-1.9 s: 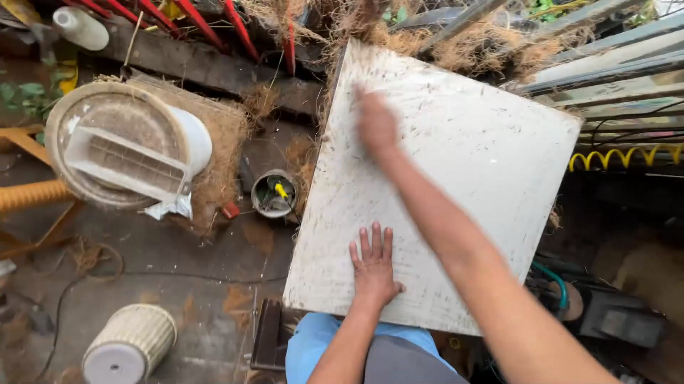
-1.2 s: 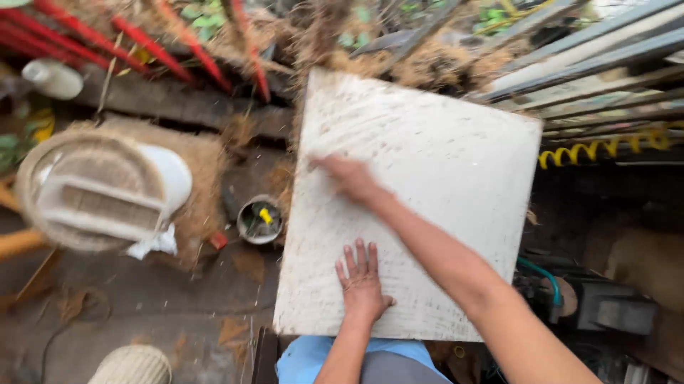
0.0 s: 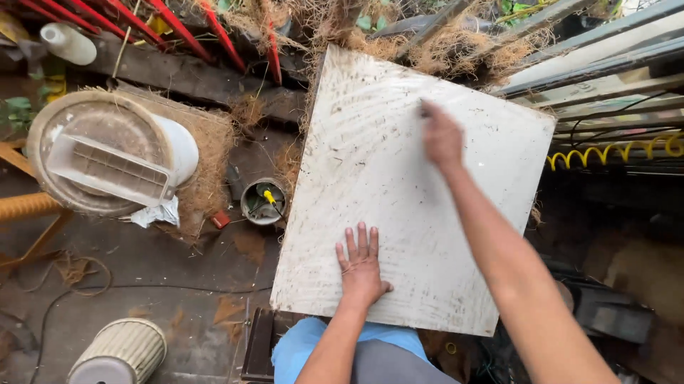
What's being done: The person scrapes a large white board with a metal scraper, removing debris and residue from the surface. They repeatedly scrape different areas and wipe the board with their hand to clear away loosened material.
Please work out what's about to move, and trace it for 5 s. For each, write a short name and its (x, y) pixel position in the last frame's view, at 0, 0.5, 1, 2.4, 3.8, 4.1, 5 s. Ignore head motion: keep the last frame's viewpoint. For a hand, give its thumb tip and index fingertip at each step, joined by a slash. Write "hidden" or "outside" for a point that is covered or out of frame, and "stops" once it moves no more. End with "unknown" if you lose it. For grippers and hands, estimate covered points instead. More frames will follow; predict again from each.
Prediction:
metal scraper knife with wooden handle: (425, 128) (350, 188) (403, 212) (446, 145) (319, 210) (374, 179) (425, 167)
left hand: (390, 291)/(372, 229) (391, 275)/(374, 229) (302, 215)/(311, 215) (291, 271)/(279, 251) (392, 283)/(382, 262) (392, 284)/(388, 259) (392, 290)/(386, 260)
right hand: (433, 122)/(422, 104) (346, 184)/(336, 165) (392, 207)/(384, 189) (444, 127)/(444, 110) (314, 216)/(301, 198) (371, 187)/(367, 171) (426, 157)/(430, 138)

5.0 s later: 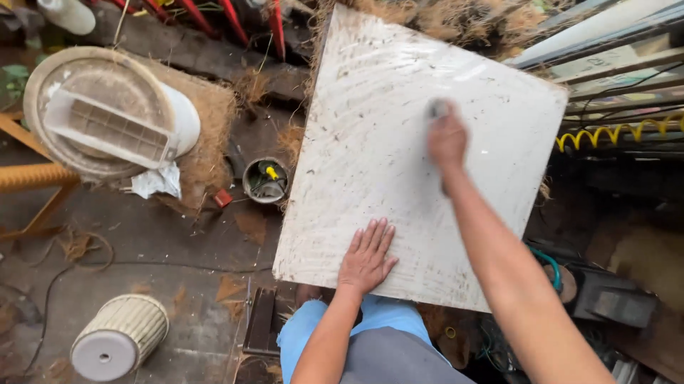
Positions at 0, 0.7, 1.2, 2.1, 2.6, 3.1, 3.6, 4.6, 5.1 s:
metal scraper knife with wooden handle: (438, 137) (351, 148) (403, 113) (460, 101) (416, 112) (397, 132) (364, 216) (458, 324) (486, 321)
left hand: (398, 259)/(393, 228) (397, 255)/(394, 226) (397, 255)/(395, 225) (400, 257)/(396, 226) (399, 260)/(396, 230) (397, 259)/(392, 228) (383, 233)/(382, 199) (382, 222)/(376, 185) (289, 154)/(274, 148)
right hand: (440, 125)/(445, 106) (357, 147)/(348, 131) (409, 101)/(408, 82) (461, 87)/(460, 63) (420, 105)/(418, 82) (397, 127)/(396, 109) (349, 198)/(344, 167) (458, 329)/(448, 317) (486, 322)/(480, 317)

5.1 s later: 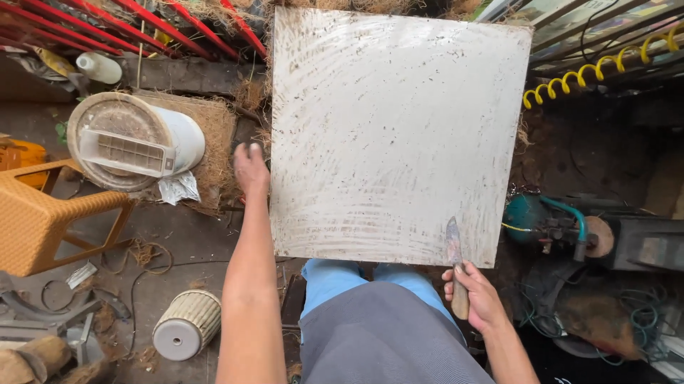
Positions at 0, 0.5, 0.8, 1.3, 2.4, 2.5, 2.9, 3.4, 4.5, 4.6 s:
metal scraper knife with wooden handle: (456, 268) (471, 255) (466, 252) (463, 248) (487, 242) (492, 242) (497, 245) (505, 231) (494, 97) (497, 78)
left hand: (252, 146)/(243, 144) (232, 143)/(242, 149) (284, 131)/(258, 121) (259, 138)/(250, 136) (400, 140)/(389, 115) (399, 139)/(392, 119) (400, 140)/(395, 144) (464, 255)/(482, 231) (381, 223)/(349, 186) (381, 225)/(349, 187)
right hand: (455, 268)/(452, 265) (468, 257)/(465, 249) (463, 254)/(462, 246) (465, 240)/(457, 244) (491, 236)/(483, 240) (495, 238)/(487, 241) (500, 239)/(495, 243) (509, 226)/(504, 230) (492, 87)/(499, 65) (496, 69)/(501, 47)

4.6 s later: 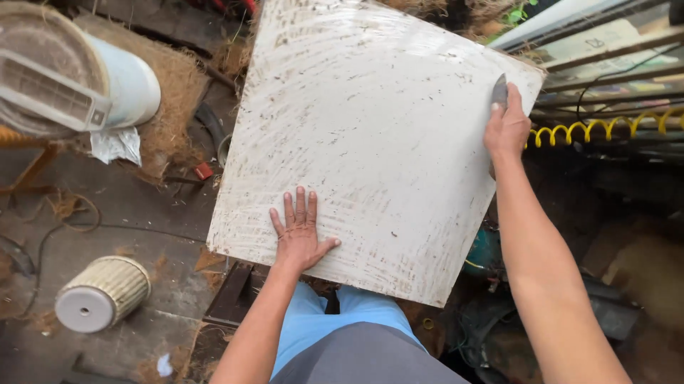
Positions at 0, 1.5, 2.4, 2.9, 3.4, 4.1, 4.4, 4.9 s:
metal scraper knife with wooden handle: (497, 117) (455, 79) (510, 93) (497, 69) (440, 34) (368, 9) (337, 18) (350, 21)
left hand: (339, 243)/(314, 194) (355, 187)/(319, 140) (347, 163)/(340, 116) (348, 160)/(343, 113) (345, 160)/(339, 114) (351, 164)/(344, 124) (342, 162)/(336, 121) (332, 164)/(323, 121)
right hand: (499, 107)/(510, 85) (459, 89)/(459, 53) (511, 102)/(532, 72) (497, 83)/(516, 49) (445, 47)/(443, 22) (370, 15)/outside (338, 24)/outside (352, 35)/outside

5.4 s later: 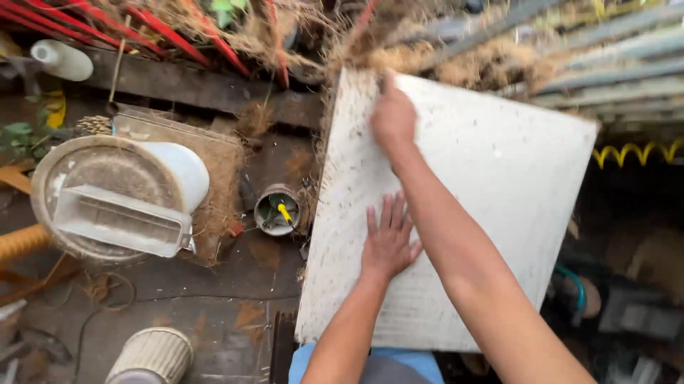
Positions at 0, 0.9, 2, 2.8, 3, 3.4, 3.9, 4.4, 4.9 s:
metal scraper knife with wooden handle: (384, 105) (393, 108) (356, 109) (401, 122) (335, 135) (452, 167) (453, 165) (453, 165) (441, 239)
left hand: (422, 241)/(413, 205) (420, 246)/(413, 208) (420, 244)/(414, 209) (423, 244)/(413, 208) (417, 249)/(416, 221) (407, 233)/(410, 214) (331, 80)/(333, 89) (234, 147)/(230, 154) (287, 206)/(280, 193)
right hand: (385, 103)/(384, 78) (393, 113)/(390, 82) (363, 117)/(353, 92) (401, 120)/(400, 96) (335, 148)/(321, 126) (456, 140)/(462, 126) (455, 141)/(457, 132) (453, 143)/(456, 132) (437, 225)/(433, 208)

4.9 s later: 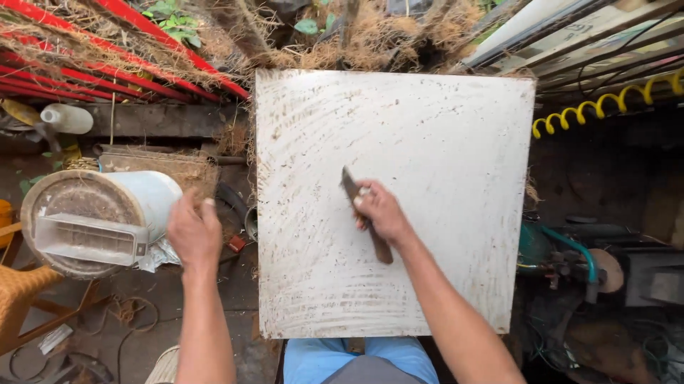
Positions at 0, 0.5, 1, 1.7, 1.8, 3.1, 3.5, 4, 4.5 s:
metal scraper knife with wooden handle: (366, 214) (365, 256) (469, 234) (515, 156) (509, 130) (394, 106) (332, 115) (261, 187) (304, 156)
left hand: (207, 203)/(199, 193) (352, 257)/(350, 263) (210, 286)/(195, 291) (283, 229)/(268, 212) (366, 243)/(353, 210) (388, 244)/(373, 212) (388, 244)/(373, 212) (375, 251)/(376, 224) (385, 249)/(374, 215)
right hand: (356, 201)/(356, 186) (368, 261)/(364, 260) (460, 217)/(463, 210) (511, 142)/(518, 122) (510, 125)/(513, 106) (392, 87)/(386, 66) (329, 100)/(319, 83) (271, 189)/(246, 174) (303, 153)/(288, 140)

